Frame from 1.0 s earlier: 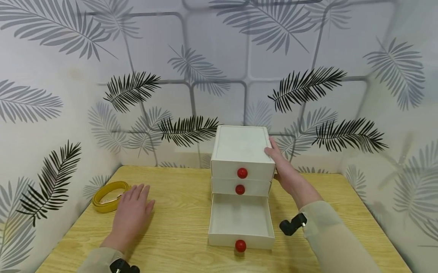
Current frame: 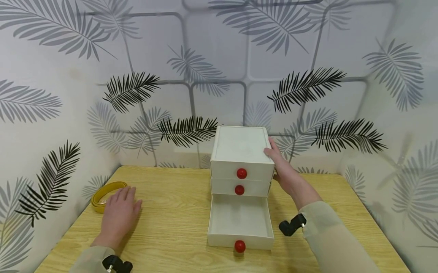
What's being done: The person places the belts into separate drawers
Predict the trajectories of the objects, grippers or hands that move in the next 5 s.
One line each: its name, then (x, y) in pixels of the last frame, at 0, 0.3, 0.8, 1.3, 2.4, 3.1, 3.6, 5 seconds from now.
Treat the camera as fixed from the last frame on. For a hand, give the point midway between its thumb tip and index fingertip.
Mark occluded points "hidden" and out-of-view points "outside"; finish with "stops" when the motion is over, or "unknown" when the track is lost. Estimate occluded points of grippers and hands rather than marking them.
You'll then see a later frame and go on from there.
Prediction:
coiled yellow belt: (111, 196) (111, 196) (111, 196) (111, 196) (111, 196) (114, 198) (114, 198) (149, 181)
left hand: (145, 190) (143, 190) (140, 191) (138, 193) (132, 194) (133, 196) (134, 197) (164, 187)

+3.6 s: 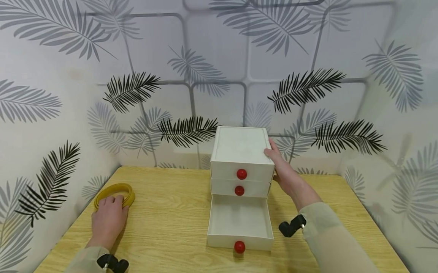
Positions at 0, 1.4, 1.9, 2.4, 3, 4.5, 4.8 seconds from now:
coiled yellow belt: (114, 198) (149, 182) (163, 181) (174, 183) (189, 186) (233, 206) (236, 209)
left hand: (134, 197) (164, 188) (176, 188) (185, 191) (199, 196) (237, 218) (241, 221)

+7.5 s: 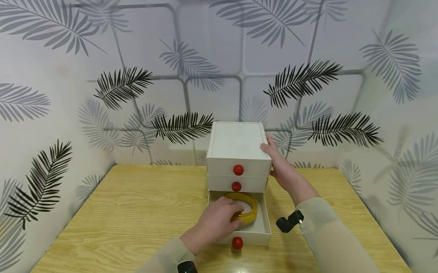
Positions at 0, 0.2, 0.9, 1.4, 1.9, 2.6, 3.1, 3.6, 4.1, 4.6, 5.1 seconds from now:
left hand: (241, 211) (241, 212) (241, 216) (242, 212) (244, 207) (246, 208) (246, 212) (247, 227) (247, 236) (249, 243) (248, 244)

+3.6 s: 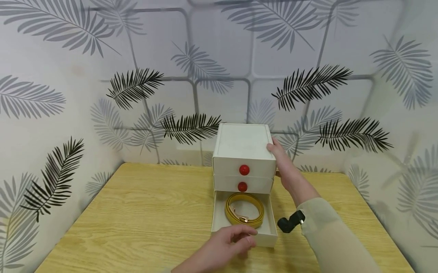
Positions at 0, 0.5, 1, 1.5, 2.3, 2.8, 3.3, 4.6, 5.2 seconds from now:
coiled yellow belt: (244, 211) (244, 211) (244, 211) (244, 211) (244, 211) (244, 211) (244, 209) (243, 202) (243, 198)
white drawer with red knob: (244, 221) (244, 221) (244, 221) (244, 221) (244, 221) (243, 221) (244, 220) (242, 213) (242, 209)
left hand: (254, 228) (253, 237) (255, 244) (254, 246) (247, 241) (246, 239) (246, 236) (244, 222) (244, 215)

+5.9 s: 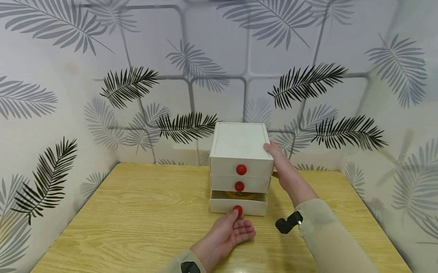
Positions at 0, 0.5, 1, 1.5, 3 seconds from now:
left hand: (241, 207) (241, 203) (241, 199) stops

